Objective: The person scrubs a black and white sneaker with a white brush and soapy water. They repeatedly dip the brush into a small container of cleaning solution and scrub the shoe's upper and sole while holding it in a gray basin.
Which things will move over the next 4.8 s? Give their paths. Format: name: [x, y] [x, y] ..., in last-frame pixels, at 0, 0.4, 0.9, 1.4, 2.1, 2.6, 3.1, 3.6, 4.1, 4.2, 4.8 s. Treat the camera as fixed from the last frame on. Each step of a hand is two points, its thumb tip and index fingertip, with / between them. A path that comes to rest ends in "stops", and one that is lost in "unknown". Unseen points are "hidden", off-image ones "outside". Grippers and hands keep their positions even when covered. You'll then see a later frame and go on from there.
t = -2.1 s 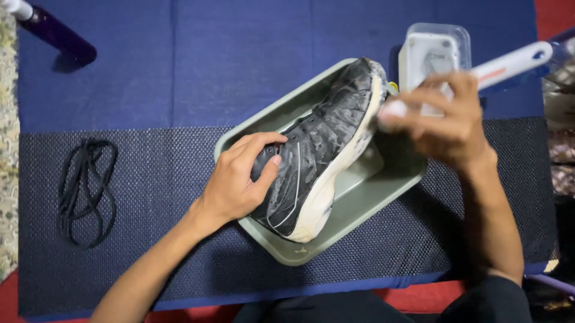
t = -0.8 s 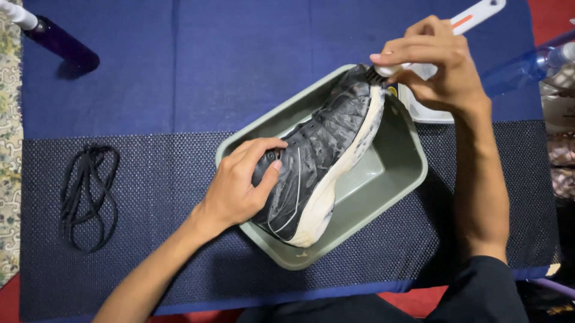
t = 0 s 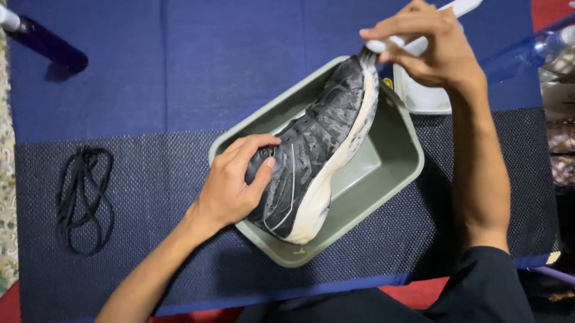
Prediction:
white scrub brush: [427, 27] [452, 31] [451, 47] [455, 76] [444, 119] [418, 150] [423, 148] [419, 140] [420, 132] [448, 98] [442, 101]
right hand: [371, 60]/[366, 36] [385, 66]/[383, 50] [392, 80]/[383, 75] [387, 99]/[374, 110] [367, 148]/[384, 160] [341, 191]/[348, 194] [343, 184]/[347, 184] [336, 184]/[344, 182] [343, 167]/[350, 164] [377, 139]/[371, 135] [370, 143]/[391, 149]

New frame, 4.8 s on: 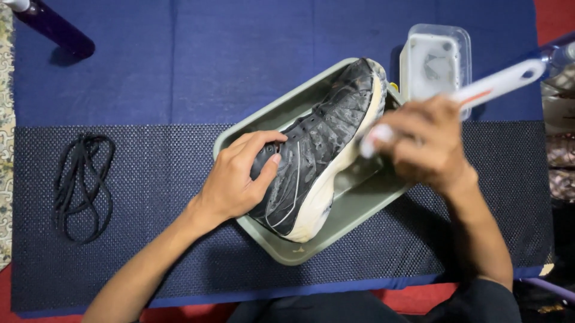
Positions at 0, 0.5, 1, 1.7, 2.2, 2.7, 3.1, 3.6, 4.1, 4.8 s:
white scrub brush: [451, 104] [451, 94] [450, 59] [449, 52] [450, 47] [430, 29] [434, 28] [440, 26] [502, 98] [453, 102]
right hand: [376, 143]/[396, 151] [393, 128]/[394, 141] [388, 95]/[394, 89] [391, 84]/[394, 75] [388, 69]/[392, 63] [379, 55]/[380, 40] [381, 69]/[383, 53] [380, 59]/[381, 49] [440, 79]/[466, 47] [446, 111]/[451, 94]

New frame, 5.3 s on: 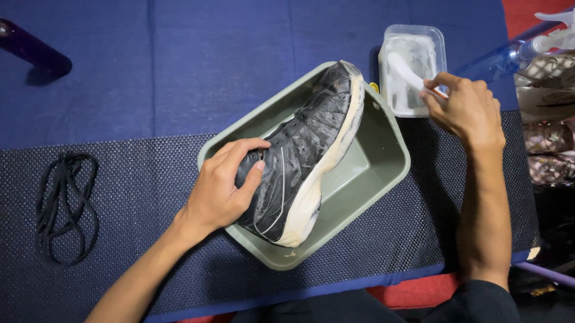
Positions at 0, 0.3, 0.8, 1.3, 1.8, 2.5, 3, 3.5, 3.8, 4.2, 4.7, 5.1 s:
white scrub brush: [429, 90] [430, 91] [428, 89] [428, 88] [434, 95] [428, 91] [426, 83] [474, 55] [472, 49] [532, 46] [532, 56] [488, 67]
right hand: [422, 94]/[429, 87] [420, 95]/[427, 91] [419, 91]/[426, 88] [422, 93]/[429, 87] [428, 102]/[435, 96] [422, 99]/[428, 90] [413, 91]/[431, 81] [473, 70]/[472, 46] [479, 67]/[475, 39] [525, 64]/[545, 21] [520, 76]/[555, 31] [477, 87]/[504, 50]

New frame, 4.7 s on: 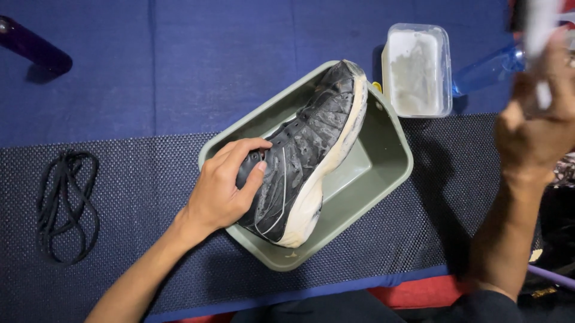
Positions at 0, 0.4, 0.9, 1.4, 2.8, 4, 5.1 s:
white scrub brush: [539, 58] [494, 69] [491, 72] [453, 58] [446, 39] [429, 35] [426, 41]
right hand: [526, 78]/[564, 34] [482, 88]/[511, 51] [475, 86]/[494, 72] [448, 69]/[454, 37] [398, 78]/[382, 68] [389, 61]/[366, 57] [387, 84]/[368, 77]

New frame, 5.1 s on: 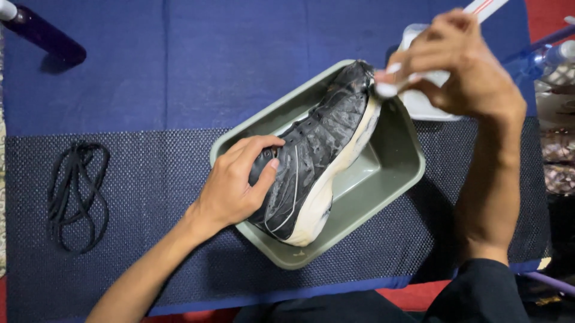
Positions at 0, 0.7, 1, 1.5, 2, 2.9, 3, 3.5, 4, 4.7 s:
white scrub brush: [445, 40] [463, 60] [458, 59] [459, 43] [453, 37] [457, 84] [455, 88] [466, 104] [456, 126] [459, 103]
right hand: [401, 84]/[383, 76] [397, 107]/[383, 120] [407, 95]/[411, 117] [399, 75]/[384, 68] [398, 65]/[382, 61] [389, 120]/[379, 134] [386, 124]/[380, 138] [368, 146]/[361, 145] [352, 167]/[353, 164] [368, 138]/[374, 140]

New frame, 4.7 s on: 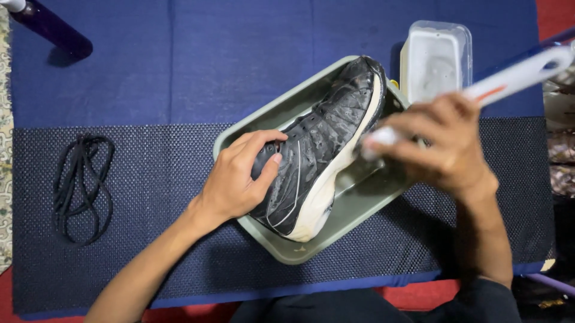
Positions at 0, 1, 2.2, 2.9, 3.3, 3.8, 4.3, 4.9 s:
white scrub brush: [465, 100] [437, 108] [443, 90] [461, 52] [461, 37] [451, 30] [434, 36] [424, 20]
right hand: [372, 136]/[378, 138] [351, 163]/[350, 161] [368, 143]/[365, 156] [412, 99]/[391, 99] [403, 70]/[392, 71] [398, 56]/[381, 60] [385, 67]/[373, 72] [385, 51]/[362, 44]

